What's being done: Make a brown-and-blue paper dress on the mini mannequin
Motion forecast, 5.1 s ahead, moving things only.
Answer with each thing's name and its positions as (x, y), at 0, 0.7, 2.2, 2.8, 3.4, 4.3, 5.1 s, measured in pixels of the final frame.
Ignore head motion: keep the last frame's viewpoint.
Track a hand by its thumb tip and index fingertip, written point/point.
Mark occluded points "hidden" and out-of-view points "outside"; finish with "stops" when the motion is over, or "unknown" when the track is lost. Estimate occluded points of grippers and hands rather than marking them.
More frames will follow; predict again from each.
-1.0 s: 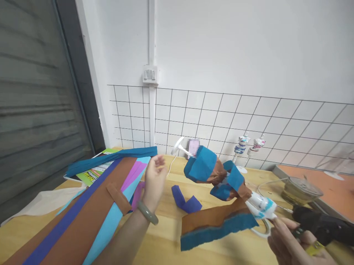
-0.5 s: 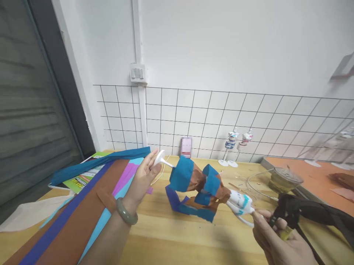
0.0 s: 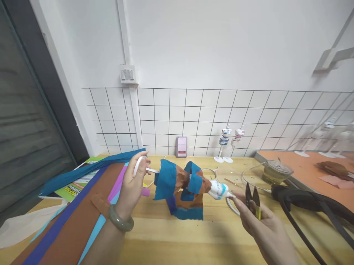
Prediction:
mini mannequin in brown-and-blue paper dress: (188, 180) (184, 174) (182, 172) (183, 175) (184, 177) (185, 179) (184, 173)
black-and-yellow thread snips: (253, 202) (230, 201) (227, 196) stops
brown-and-blue paper strip: (189, 207) (193, 206) (196, 214) (196, 204) (196, 209) (194, 212) (192, 207)
left hand: (145, 160)/(148, 153) (139, 159)/(138, 149) (134, 156)/(129, 146) (132, 154)/(132, 146) (132, 156)/(134, 146) (136, 156)/(136, 147) (140, 157)/(140, 148)
right hand: (235, 200)/(233, 198) (234, 208)/(234, 205) (228, 199)/(221, 197) (229, 201)/(228, 200) (229, 202)/(235, 211) (229, 202)/(237, 209) (231, 204)/(233, 207)

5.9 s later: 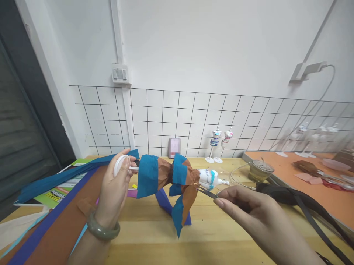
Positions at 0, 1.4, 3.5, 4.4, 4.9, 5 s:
mini mannequin in brown-and-blue paper dress: (174, 174) (175, 176) (170, 169) (168, 167) (178, 170) (179, 170)
black-and-yellow thread snips: (211, 194) (211, 195) (206, 199) (236, 205) (204, 190) (200, 188)
brown-and-blue paper strip: (184, 208) (185, 206) (200, 217) (222, 217) stops
left hand: (130, 157)/(129, 148) (131, 157)/(130, 149) (142, 161)/(145, 166) (143, 166)/(144, 166) (152, 176)/(154, 176) (152, 175)/(154, 177)
right hand: (217, 199)/(219, 209) (214, 200)/(217, 210) (195, 204)/(195, 224) (243, 212)/(232, 202) (203, 193)/(203, 192) (198, 188)/(199, 185)

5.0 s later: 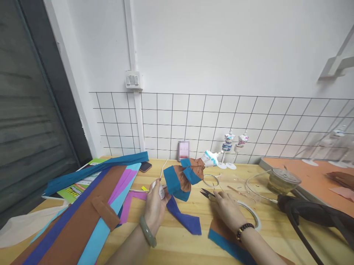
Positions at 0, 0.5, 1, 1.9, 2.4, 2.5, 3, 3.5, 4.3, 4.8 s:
mini mannequin in brown-and-blue paper dress: (189, 174) (199, 182) (199, 182) (222, 200) (219, 200) (213, 197) (205, 188) (209, 189) (202, 208) (197, 210)
black-and-yellow thread snips: (211, 196) (220, 190) (220, 190) (220, 190) (220, 190) (220, 190) (220, 190) hidden hidden hidden
left hand: (161, 178)/(163, 180) (163, 182)/(164, 178) (164, 184)/(163, 180) (203, 238)/(212, 243) (221, 242)/(224, 246) (213, 231)/(214, 240) (192, 211)/(198, 217) unknown
right hand: (209, 195)/(210, 192) (216, 171)/(213, 166) (214, 170)/(214, 165) (237, 173)/(225, 156) (231, 173)/(217, 160) (231, 167)/(219, 163) (221, 169)/(211, 166) (219, 171)/(212, 164) (205, 181)/(194, 179) (199, 182)/(189, 182)

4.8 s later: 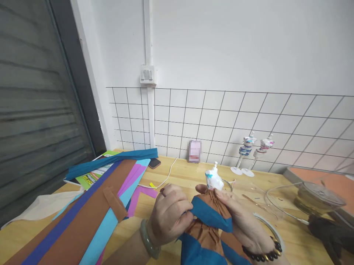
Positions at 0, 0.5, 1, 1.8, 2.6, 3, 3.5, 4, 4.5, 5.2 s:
mini mannequin in brown-and-blue paper dress: (209, 219) (210, 208) (208, 194) (208, 195) (216, 204) (214, 205) (215, 203) (216, 203) (206, 216) (188, 235)
left hand: (187, 205)/(194, 210) (184, 194)/(189, 193) (209, 205)/(205, 215) (210, 210)/(210, 217) (200, 202)/(199, 203) (207, 213)/(211, 209) (212, 222)/(213, 206) (215, 224)/(214, 206) (188, 189)/(193, 192) (195, 195)/(195, 186)
right hand: (213, 188)/(201, 186) (216, 183)/(208, 182) (217, 182)/(215, 176) (217, 181)/(215, 176) (223, 179)/(214, 179) (219, 180)/(212, 178) (219, 179)/(213, 175) (221, 180)/(214, 176) (213, 187)/(203, 188) (187, 218)/(181, 217)

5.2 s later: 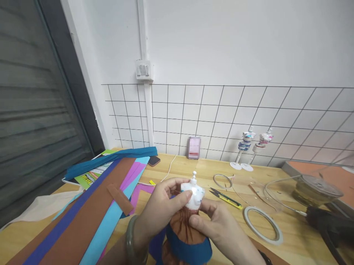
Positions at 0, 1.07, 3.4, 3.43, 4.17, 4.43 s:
mini mannequin in brown-and-blue paper dress: (188, 232) (145, 171) (190, 176) stops
short dark blue paper strip: (157, 246) (158, 231) hidden hidden hidden (168, 236)
left hand: (194, 192)/(194, 183) (122, 146)/(127, 147) (191, 153)/(189, 144) (191, 153)/(189, 144) (169, 147)/(175, 142) (160, 154)/(166, 150)
right hand: (187, 215)/(181, 214) (154, 250)/(153, 238) unknown

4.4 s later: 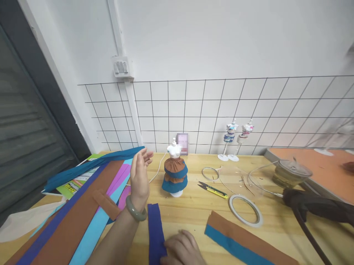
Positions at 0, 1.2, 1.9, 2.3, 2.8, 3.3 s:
short dark blue paper strip: (156, 236) (161, 258) (150, 228) stops
left hand: (140, 155)/(148, 150) (158, 216)/(157, 203) (192, 174)/(188, 177) (191, 168)/(188, 178) stops
right hand: (164, 259)/(164, 256) (179, 261)/outside (186, 232)/(187, 239) (184, 233)/(183, 237) (184, 231)/(184, 239) (210, 180)/(209, 181)

